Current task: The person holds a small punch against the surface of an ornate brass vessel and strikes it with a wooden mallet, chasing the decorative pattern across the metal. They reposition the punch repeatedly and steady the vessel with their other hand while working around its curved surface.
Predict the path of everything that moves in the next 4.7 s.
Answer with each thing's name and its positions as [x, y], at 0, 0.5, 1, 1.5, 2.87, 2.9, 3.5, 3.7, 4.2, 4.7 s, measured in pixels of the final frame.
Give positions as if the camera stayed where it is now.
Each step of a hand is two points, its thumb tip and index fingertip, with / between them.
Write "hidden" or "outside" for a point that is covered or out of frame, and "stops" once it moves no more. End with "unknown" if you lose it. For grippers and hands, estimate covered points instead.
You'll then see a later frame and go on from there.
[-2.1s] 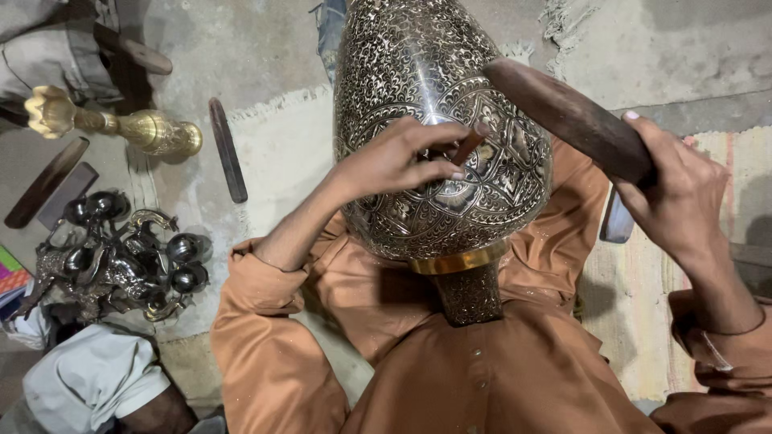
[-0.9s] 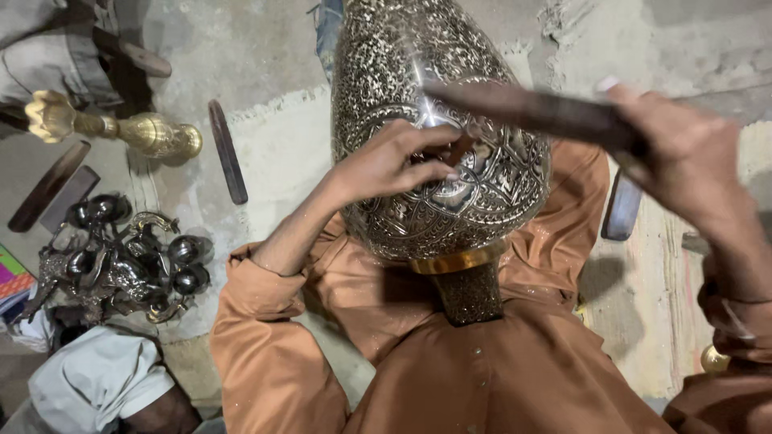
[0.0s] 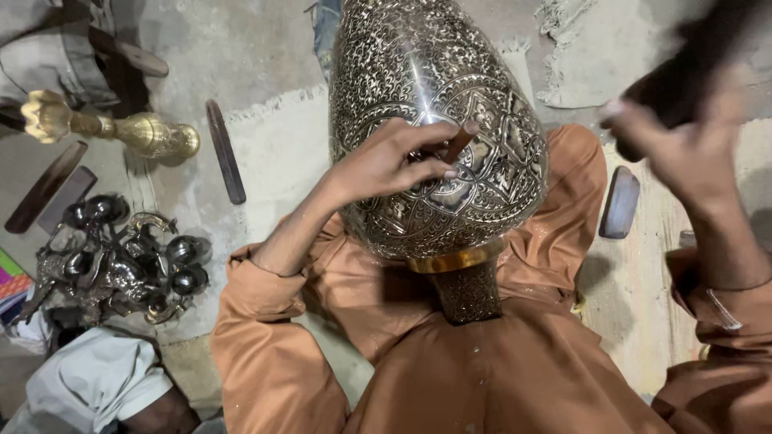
dark wooden mallet stick: [685, 75] [601, 92] [617, 60] [574, 104] [665, 61] [647, 67] [646, 72] [569, 85] [589, 165] [578, 238]
small reddish-brown punch: [460, 143] [461, 145] [468, 147] [473, 148] [479, 132] [479, 131] [481, 130] [472, 127] [282, 194] [321, 175]
left hand: [451, 171]/[472, 135] [453, 176]/[472, 138] [460, 176]/[483, 136] [457, 179]/[481, 142] [465, 170]/[486, 128] [465, 169]/[487, 126] [471, 165]/[492, 125] [461, 155]/[480, 123] [294, 179]/[287, 173] [329, 166]/[332, 161]
right hand: [612, 111]/[667, 52] [581, 131]/[635, 57] [571, 133]/[604, 89] [564, 158]/[584, 96] [599, 139]/[645, 73] [594, 137]/[639, 71] [595, 129]/[638, 67] [616, 137]/[632, 78] [558, 190]/[571, 182] [552, 203]/[572, 185]

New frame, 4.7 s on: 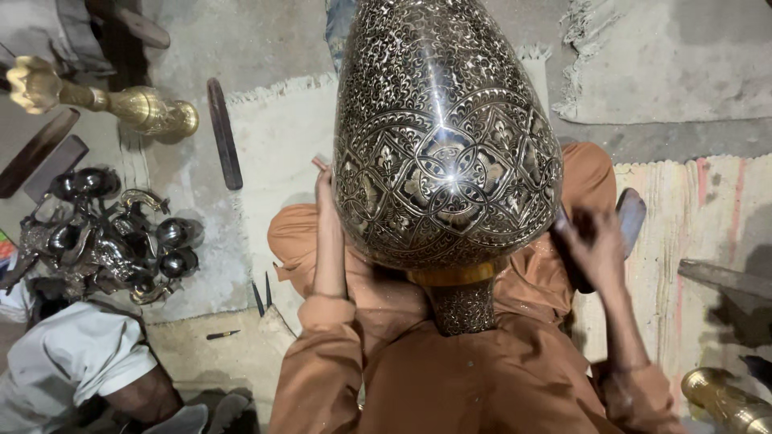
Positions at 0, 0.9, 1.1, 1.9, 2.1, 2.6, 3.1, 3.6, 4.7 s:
dark wooden mallet stick: [574, 256] [554, 241] [554, 241] [553, 241] [571, 240] [714, 137] [604, 162] [563, 126] [593, 82]
small reddish-brown punch: [321, 164] hidden hidden [276, 198] [243, 174] [427, 169] [444, 166] [448, 174] [451, 174]
left hand: [330, 156]/[333, 151] [334, 128]/[356, 126] [337, 129]/[360, 125] [274, 201]/[268, 191] [250, 177]/[243, 170] [457, 184]/[444, 172] [465, 179]/[454, 156] [470, 182]/[459, 163] [466, 182]/[455, 154]
right hand: [552, 216]/[574, 199] [528, 89]/[492, 97] [508, 107]/[481, 111] [535, 235]/[559, 203] [554, 214]/[565, 196] [665, 221]/[683, 195] [674, 208]/[691, 153] [636, 178]/[644, 122] [635, 137]/[676, 24]

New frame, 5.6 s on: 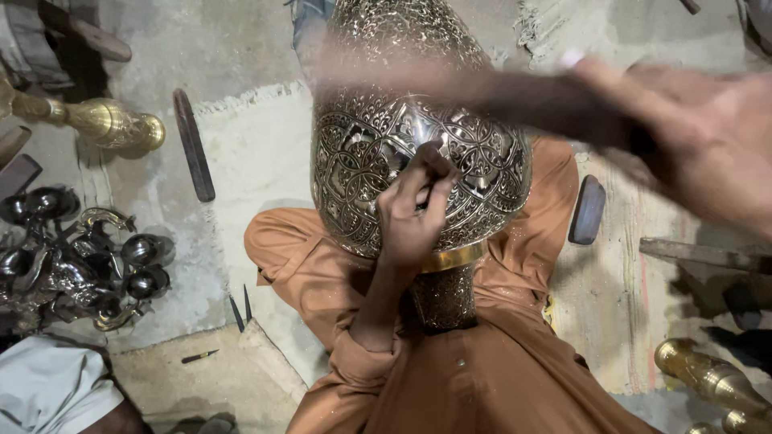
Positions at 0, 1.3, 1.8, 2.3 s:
dark wooden mallet stick: [495, 96] [477, 94] [460, 154] [468, 150]
small reddish-brown punch: [434, 163] [419, 185] [420, 208] [418, 206]
left hand: [443, 175]/[448, 159] [442, 189]/[425, 169] [443, 192]/[438, 182] [440, 189]/[431, 176]
right hand: [604, 143]/[559, 95] [599, 96]/[544, 63] [591, 124]/[522, 102] [560, 123]/[486, 91]

